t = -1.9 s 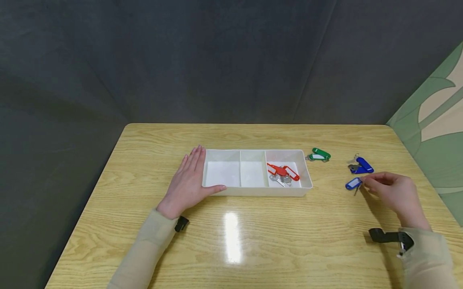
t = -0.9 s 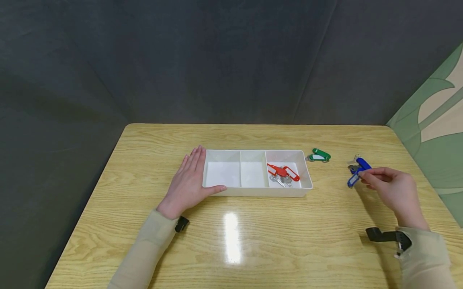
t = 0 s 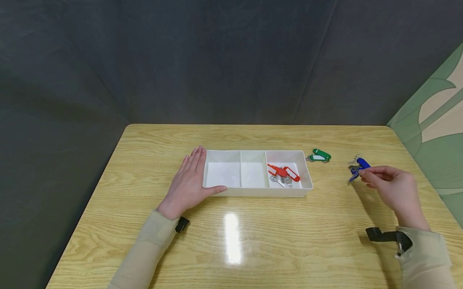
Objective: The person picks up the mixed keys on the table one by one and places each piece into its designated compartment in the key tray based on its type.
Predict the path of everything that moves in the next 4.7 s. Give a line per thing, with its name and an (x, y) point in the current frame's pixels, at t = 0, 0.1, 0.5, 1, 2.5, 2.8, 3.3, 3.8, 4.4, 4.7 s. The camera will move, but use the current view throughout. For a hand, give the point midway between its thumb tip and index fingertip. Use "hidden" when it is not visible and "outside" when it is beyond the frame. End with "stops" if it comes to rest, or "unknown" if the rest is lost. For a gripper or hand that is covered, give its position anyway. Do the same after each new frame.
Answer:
key with blue tag: (354, 177) (354, 177) (353, 175) (353, 174) (349, 168) (348, 166) (346, 165) (344, 164) (338, 164) (337, 163)
right hand: (369, 173) (369, 173) (368, 171) (368, 169) (365, 164) (363, 162) (361, 161) (359, 160) (352, 159) (350, 159)

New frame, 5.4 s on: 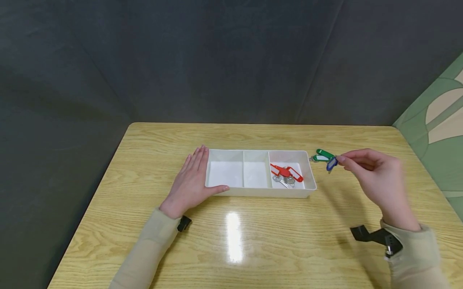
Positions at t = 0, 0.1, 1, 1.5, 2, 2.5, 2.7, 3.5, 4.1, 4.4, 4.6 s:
key with blue tag: (332, 164) (331, 164) (323, 163) (315, 162) (310, 160) (307, 160) (305, 158) (296, 156) (286, 154) (280, 152) hidden
right hand: (347, 159) (346, 159) (337, 157) (330, 156) (325, 154) (320, 154) (319, 153) (309, 150) (297, 147) (291, 145) unknown

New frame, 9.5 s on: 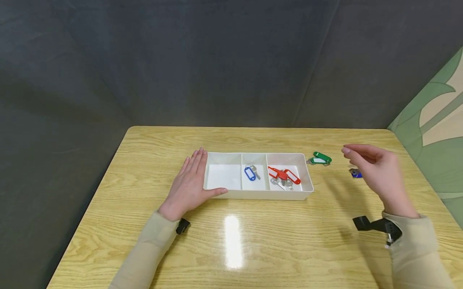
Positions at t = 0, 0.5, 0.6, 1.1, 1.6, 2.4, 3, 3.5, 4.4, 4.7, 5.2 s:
right hand: (351, 150) (365, 149) (368, 150) (377, 152) (381, 154) (378, 160) (375, 161) (372, 162) (370, 167) (371, 167) (375, 165)

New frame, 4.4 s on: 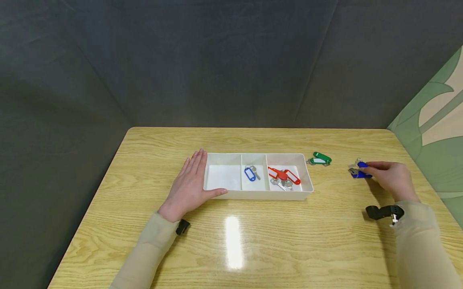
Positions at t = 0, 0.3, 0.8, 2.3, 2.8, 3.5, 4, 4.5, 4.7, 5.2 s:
key with blue tag: (362, 165) (362, 165) (364, 165) (368, 160) (369, 156) (367, 147) (366, 145) (363, 142) (360, 141) (355, 139)
right hand: (370, 167) (371, 167) (375, 165) (375, 160) (377, 155) (376, 147) (375, 144) (373, 142) (370, 140) (364, 138)

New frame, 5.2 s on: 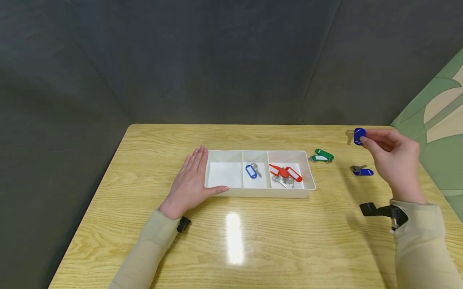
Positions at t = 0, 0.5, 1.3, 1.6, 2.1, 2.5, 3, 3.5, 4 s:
key with blue tag: (358, 136) (352, 136) (339, 135) (337, 134) (331, 132) (326, 131) (318, 131) (308, 136) hidden
right hand: (368, 136) (363, 136) (350, 136) (349, 135) (343, 133) (338, 132) (329, 133) (320, 137) unknown

